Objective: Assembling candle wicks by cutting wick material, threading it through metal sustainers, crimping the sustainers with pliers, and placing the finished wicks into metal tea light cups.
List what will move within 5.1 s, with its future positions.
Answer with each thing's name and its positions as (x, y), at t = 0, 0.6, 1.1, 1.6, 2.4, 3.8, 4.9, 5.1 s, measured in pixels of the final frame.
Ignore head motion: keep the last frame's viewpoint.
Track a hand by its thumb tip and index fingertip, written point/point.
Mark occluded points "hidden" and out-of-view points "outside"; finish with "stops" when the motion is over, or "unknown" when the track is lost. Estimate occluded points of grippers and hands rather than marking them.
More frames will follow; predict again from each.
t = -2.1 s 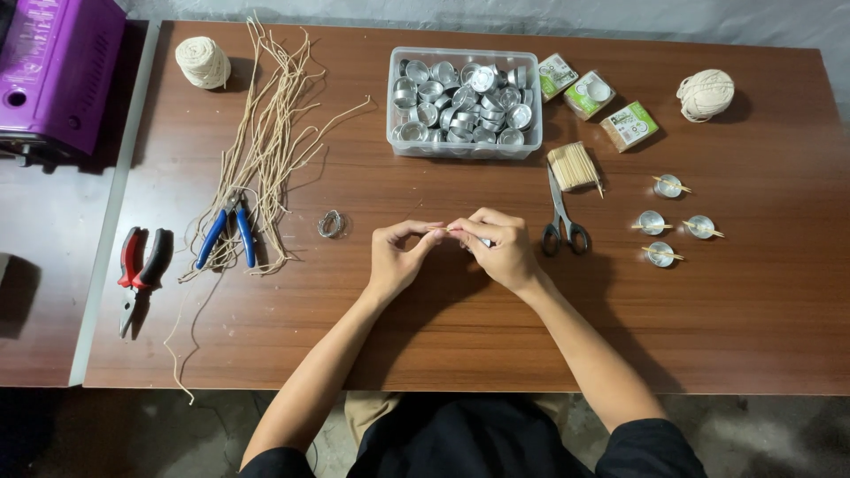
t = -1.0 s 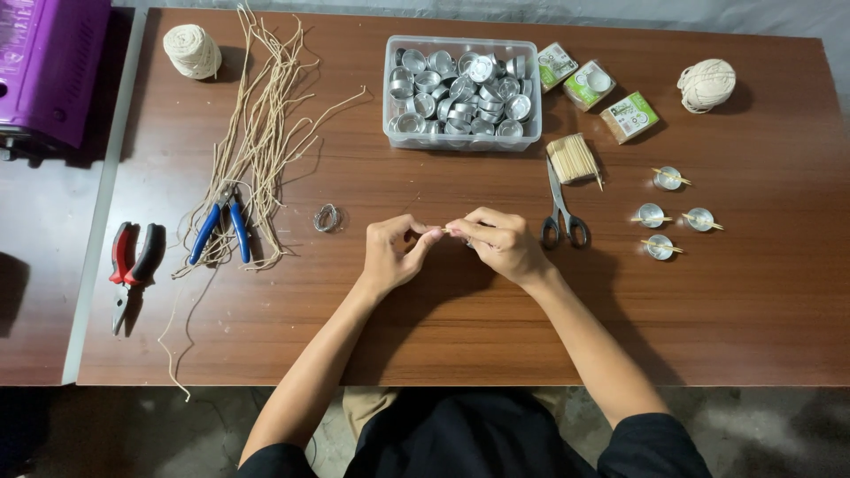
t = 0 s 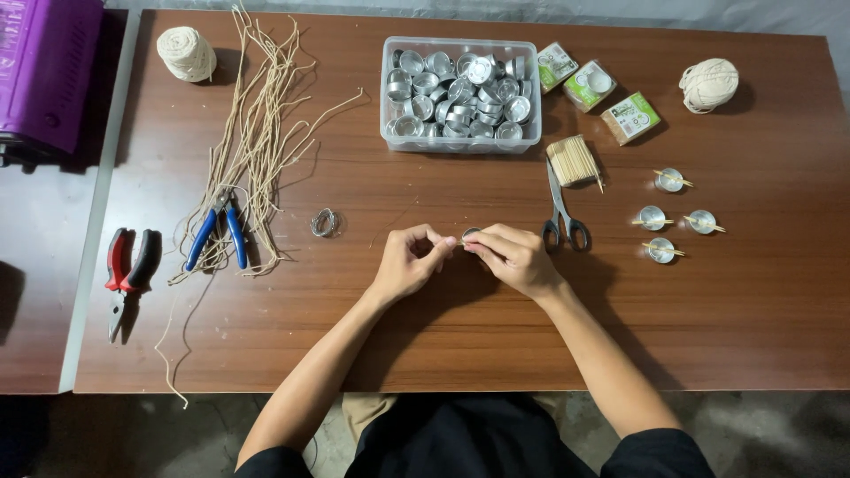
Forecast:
left hand: (455, 243)/(450, 254) (447, 245)/(446, 242) (443, 250)/(442, 251) (444, 248)/(444, 249) (397, 211)/(392, 201) (453, 240)/(456, 214) (456, 237)/(459, 229) (453, 235)/(456, 231)
right hand: (466, 242)/(462, 240) (468, 239)/(463, 236) (462, 246)/(458, 245) (465, 243)/(461, 240) (476, 229)/(473, 226) (475, 227)/(470, 223) (472, 231)/(468, 226) (468, 233)/(464, 230)

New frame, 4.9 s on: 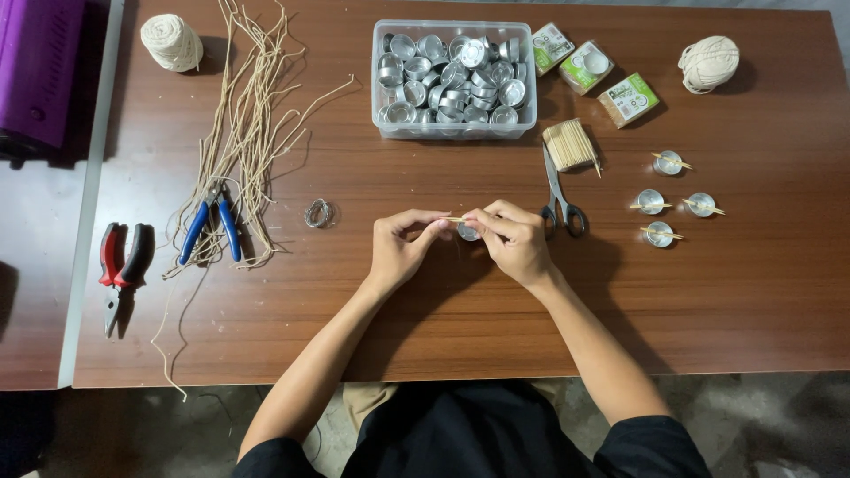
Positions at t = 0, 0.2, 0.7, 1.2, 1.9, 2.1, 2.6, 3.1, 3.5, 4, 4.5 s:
thin wire piece: (458, 244) (457, 246) (455, 249) (452, 253) (457, 258) (460, 258) (460, 226) (460, 194) (462, 194) (465, 202) (468, 199)
left hand: (451, 224)/(454, 216) (449, 223)/(451, 219) (449, 219)/(449, 217) (446, 223)/(450, 222) (445, 232)/(449, 231) (446, 234)/(448, 233) (445, 231)/(445, 230) (452, 229)/(452, 224) (452, 232)/(449, 223) (425, 221)/(449, 210) (444, 226)/(445, 215)

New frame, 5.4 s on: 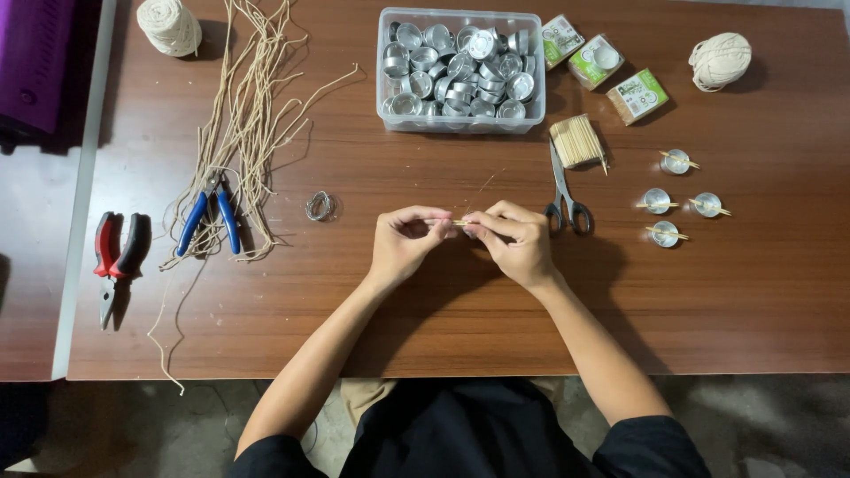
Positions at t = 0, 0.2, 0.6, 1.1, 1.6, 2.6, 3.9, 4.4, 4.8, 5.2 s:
pair of wooden toothpicks: (462, 223) (465, 224) (461, 230) (467, 238) (485, 259) (475, 237) (479, 233) (478, 234) (476, 235) (468, 233)
thin wire piece: (479, 190) (478, 192) (470, 200) hidden hidden (453, 218) (439, 200) (440, 201) (442, 202) (442, 210)
left hand: (454, 224)/(451, 212) (455, 231)/(456, 220) (450, 232)/(449, 231) (455, 239)/(452, 238) (464, 255)/(463, 255) (457, 239)/(448, 240) (457, 231)/(452, 232) stops
right hand: (466, 221)/(462, 219) (468, 220)/(464, 219) (463, 227)/(459, 223) (472, 225)/(456, 226) (470, 241)/(467, 238) (453, 246)/(456, 229) (461, 232)/(459, 229) stops

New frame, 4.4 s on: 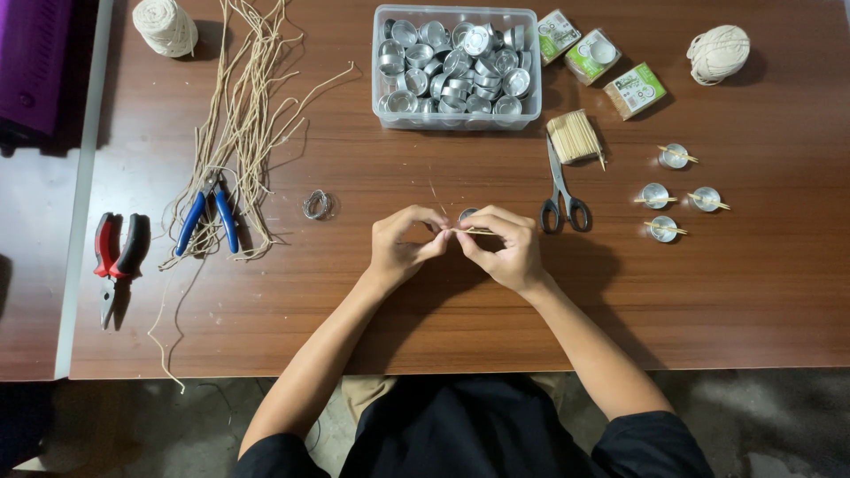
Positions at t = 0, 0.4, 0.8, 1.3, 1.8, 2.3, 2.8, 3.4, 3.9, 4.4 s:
pair of wooden toothpicks: (474, 231) (472, 231) (464, 230) (463, 233) (473, 229) (465, 217) (466, 212) (481, 247) (467, 224) (459, 224)
thin wire piece: (436, 198) (438, 200) (438, 207) (438, 217) hidden hidden hidden hidden hidden hidden
left hand: (455, 230)/(448, 224) (452, 231)/(447, 223) (452, 233)/(447, 227) (449, 234)/(446, 228) (451, 231)/(435, 217) (443, 221)/(425, 211) (445, 216)/(429, 208) (462, 241)/(455, 224) (445, 223)/(430, 211) (453, 230)/(446, 221)
right hand: (458, 231)/(456, 228) (457, 231)/(456, 229) (459, 231)/(455, 227) (456, 235)/(452, 226) (455, 236)/(451, 224) (454, 235)/(468, 197) (459, 227)/(489, 206) (469, 233)/(476, 215) (448, 246)/(449, 207) (465, 222)/(461, 221)

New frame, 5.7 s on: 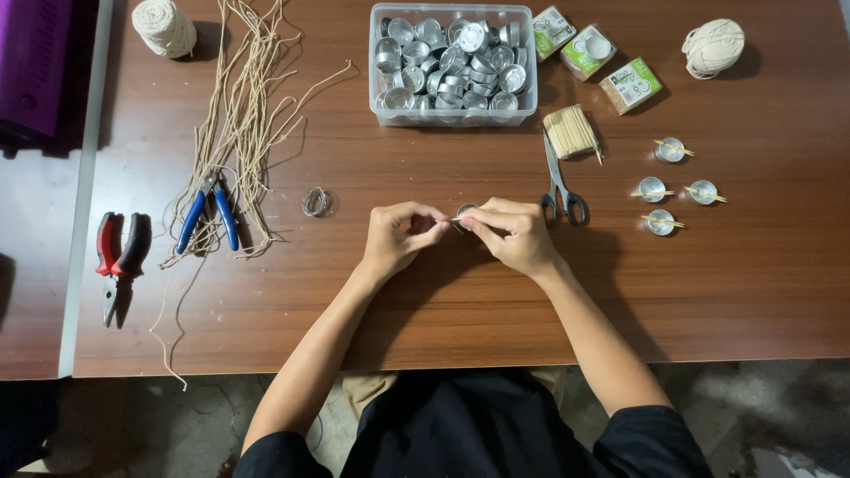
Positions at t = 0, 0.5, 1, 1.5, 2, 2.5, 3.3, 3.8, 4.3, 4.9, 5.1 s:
pair of wooden toothpicks: (460, 219) (443, 196) (424, 178) (424, 176) (456, 205) (457, 213) (464, 219) (466, 223) (470, 220) (470, 219) (466, 212)
thin wire piece: hidden hidden hidden hidden (443, 198) (444, 206) (450, 206) hidden hidden (470, 200) (473, 200)
left hand: (448, 226)/(444, 220) (424, 206)/(420, 203) (405, 192)/(402, 189) (407, 189)/(402, 185) (438, 224)/(429, 227) (437, 231)/(433, 231) (438, 232)/(439, 229) (439, 228)/(439, 229) (450, 221)/(445, 212) (450, 221)/(444, 210) (447, 217)/(441, 206)
right hand: (466, 216)/(457, 215) (467, 214)/(471, 210) (456, 229)/(466, 229) (462, 229)/(473, 231) (486, 200)/(481, 193) (474, 212)/(474, 195) (467, 229)/(468, 209) (461, 233)/(459, 217) (464, 223)/(463, 214) (463, 224)/(464, 209) (462, 229)/(466, 202)

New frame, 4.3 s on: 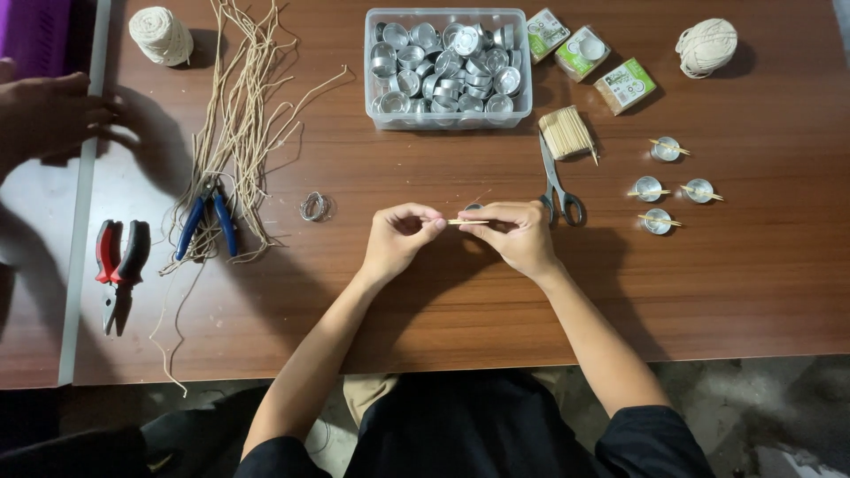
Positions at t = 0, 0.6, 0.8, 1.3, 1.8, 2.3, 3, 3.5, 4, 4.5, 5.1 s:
pair of wooden toothpicks: (466, 222) (466, 221) (462, 215) (463, 217) (471, 212) (478, 197) (483, 197) (483, 201) (479, 202) (479, 194) (481, 191)
thin wire piece: hidden (466, 202) (469, 202) (476, 202) (476, 195) (484, 183) (487, 184) hidden hidden hidden hidden
left hand: (446, 223)/(442, 215) (446, 223)/(440, 213) (444, 220)/(437, 208) (446, 220)/(442, 209) (455, 213)/(451, 202) (463, 200)/(458, 189) (475, 207)/(480, 190) (473, 204)/(478, 200) (475, 206)/(475, 199) (473, 199)/(476, 197) (482, 200)/(480, 199)
right hand: (460, 226)/(458, 216) (459, 226)/(459, 211) (458, 231)/(462, 204) (467, 214)/(464, 213) (481, 210)/(478, 208) (490, 195)/(487, 194) (495, 197)/(489, 195) (494, 196)/(488, 196) (491, 196)/(486, 195) (489, 191)/(486, 190) (492, 185)/(490, 185)

